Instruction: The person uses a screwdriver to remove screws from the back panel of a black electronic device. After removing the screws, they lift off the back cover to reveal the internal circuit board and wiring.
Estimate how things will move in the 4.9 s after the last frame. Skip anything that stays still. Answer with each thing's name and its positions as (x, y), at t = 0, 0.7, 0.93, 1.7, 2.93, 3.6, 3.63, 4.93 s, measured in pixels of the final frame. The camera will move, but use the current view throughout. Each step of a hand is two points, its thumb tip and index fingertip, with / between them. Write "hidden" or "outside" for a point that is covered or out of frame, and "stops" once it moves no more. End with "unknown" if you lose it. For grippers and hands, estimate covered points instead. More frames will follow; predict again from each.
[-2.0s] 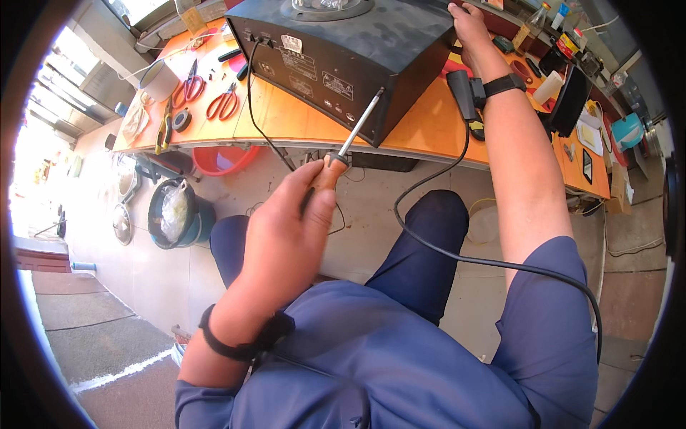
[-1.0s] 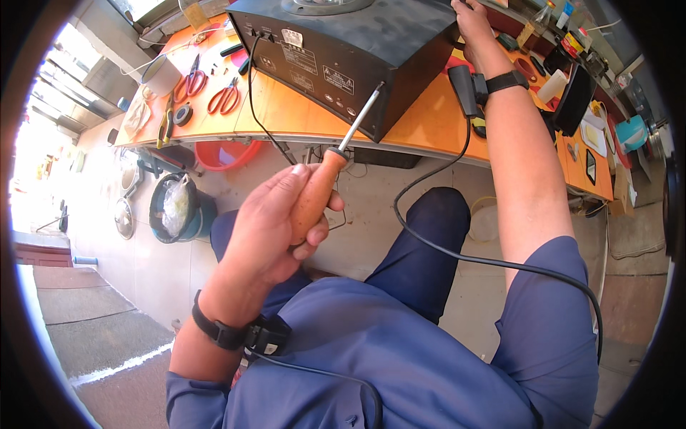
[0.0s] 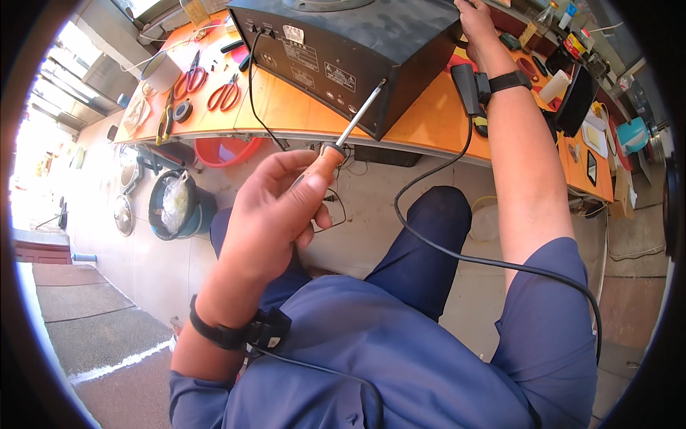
left hand: (320, 177)/(319, 161) (317, 188)/(316, 152) (320, 179)/(322, 167) (321, 185)/(307, 162) (324, 175)/(327, 165) (309, 168)/(318, 161) (308, 166)/(317, 160) (314, 211)/(293, 185)
right hand: outside outside outside outside outside (364, 166)/(340, 152) (357, 164)/(332, 152) (328, 158)/(318, 146)

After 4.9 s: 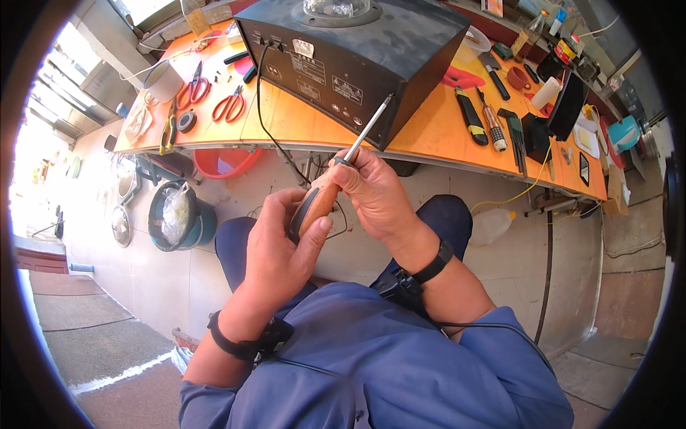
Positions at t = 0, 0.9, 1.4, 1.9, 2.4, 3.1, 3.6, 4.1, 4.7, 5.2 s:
orange-handled screwdriver: (341, 167) (339, 164) (340, 163) (339, 164) (340, 164) (339, 166) (339, 167) (343, 168) (393, 201) (408, 205)
left hand: (327, 219)/(305, 194) (296, 201)/(318, 196) (296, 204)/(323, 214) (298, 203)/(309, 201) (298, 203)/(313, 204) (287, 197)/(317, 207) (296, 203)/(315, 204) (301, 198)/(322, 211) (391, 104)/(380, 105) (392, 99)/(385, 106)
right hand: (339, 168)/(327, 156) (340, 168)/(321, 159) (343, 165)/(322, 159) (335, 173)/(317, 167) (337, 168)/(321, 165) (336, 172)/(319, 171) (329, 174)/(317, 166) (335, 176)/(330, 176) (377, 213)/(389, 205) (394, 211)/(398, 207)

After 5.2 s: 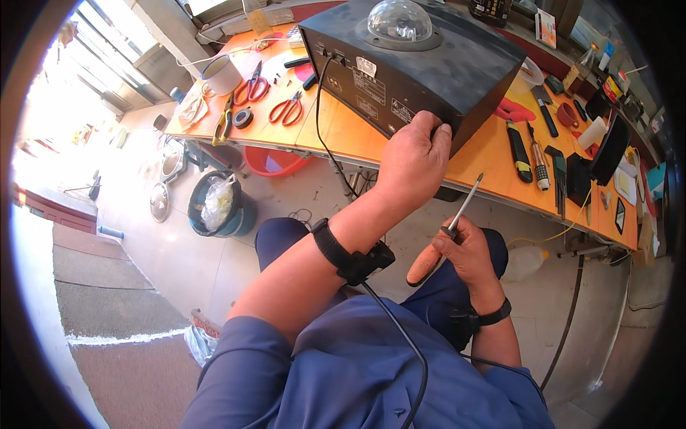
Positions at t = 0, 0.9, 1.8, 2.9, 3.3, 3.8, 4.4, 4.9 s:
orange-handled screwdriver: (448, 233) (446, 232) (446, 229) (442, 228) (407, 234) (377, 207) (379, 204) (391, 206)
left hand: (446, 128)/(439, 134) (442, 124)/(438, 137) (447, 123)/(446, 139) (387, 138)/(392, 152) (270, 113)/(271, 124) (304, 183)/(308, 180) (361, 243)/(349, 223) (373, 247)/(359, 221)
right hand: (434, 237)/(438, 233) (434, 237)/(439, 232) (433, 233)/(438, 229) (429, 235)/(435, 230) (397, 246)/(400, 238) (371, 216)/(366, 206) (392, 184)/(380, 183) (405, 186)/(394, 186)

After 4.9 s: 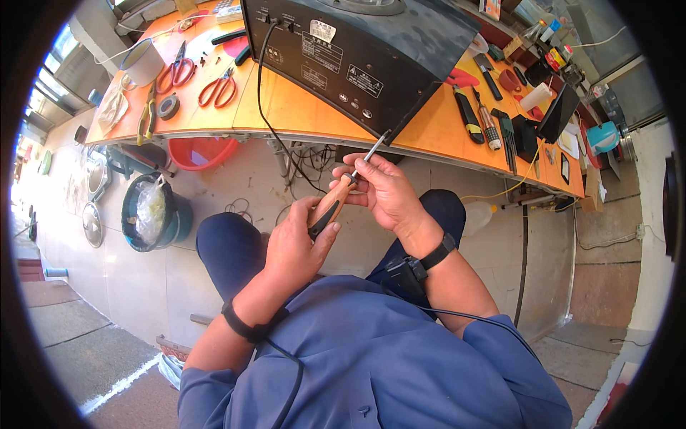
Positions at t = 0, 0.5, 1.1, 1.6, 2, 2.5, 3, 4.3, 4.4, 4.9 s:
left hand: (336, 228)/(315, 202) (336, 230)/(315, 204) (336, 231)/(314, 204) (336, 231)/(315, 206) (336, 229)/(317, 202) (332, 218)/(331, 217) (318, 206)/(332, 211) (341, 224)/(326, 199) (342, 221)/(329, 201) (341, 215)/(326, 198)
right hand: (361, 158)/(347, 160) (360, 159)/(346, 160) (360, 161)/(345, 161) (360, 161)/(346, 161) (363, 159)/(346, 160) (366, 159)/(350, 165) (361, 171)/(341, 174) (357, 183)/(335, 176) stops

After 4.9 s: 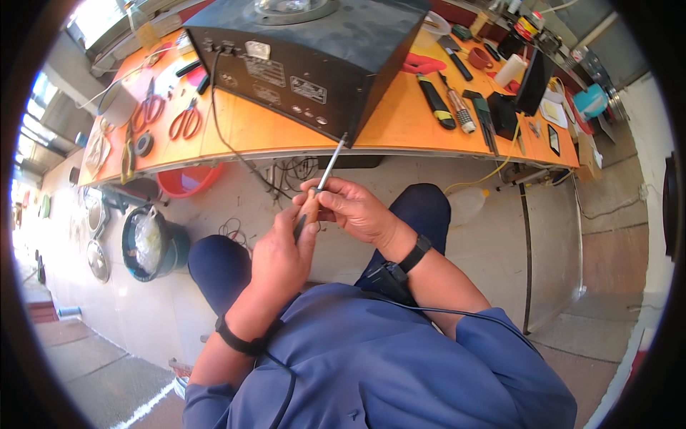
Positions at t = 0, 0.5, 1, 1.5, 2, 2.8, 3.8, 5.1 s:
left hand: (311, 225)/(296, 210) (309, 224)/(302, 214) (306, 220)/(300, 213) (302, 218)/(314, 218) (312, 218)/(304, 205) (309, 221)/(309, 214) (306, 218)/(316, 218) (307, 221)/(310, 213)
right hand: (324, 192)/(303, 187) (318, 192)/(303, 189) (325, 188)/(303, 186) (326, 188)/(307, 188) (331, 180)/(310, 183) (327, 185)/(307, 185) stops

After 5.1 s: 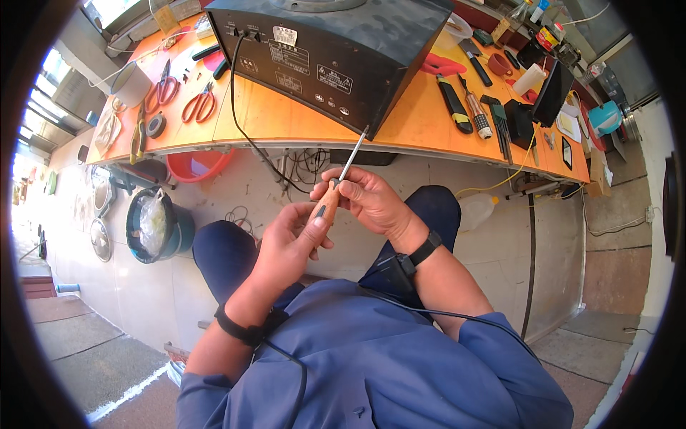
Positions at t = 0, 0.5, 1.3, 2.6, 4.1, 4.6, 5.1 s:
left hand: (317, 214)/(321, 206) (306, 210)/(323, 213) (303, 207)/(315, 205) (309, 207)/(319, 204) (323, 217)/(327, 214) (300, 204)/(314, 203) (297, 201)/(308, 198)

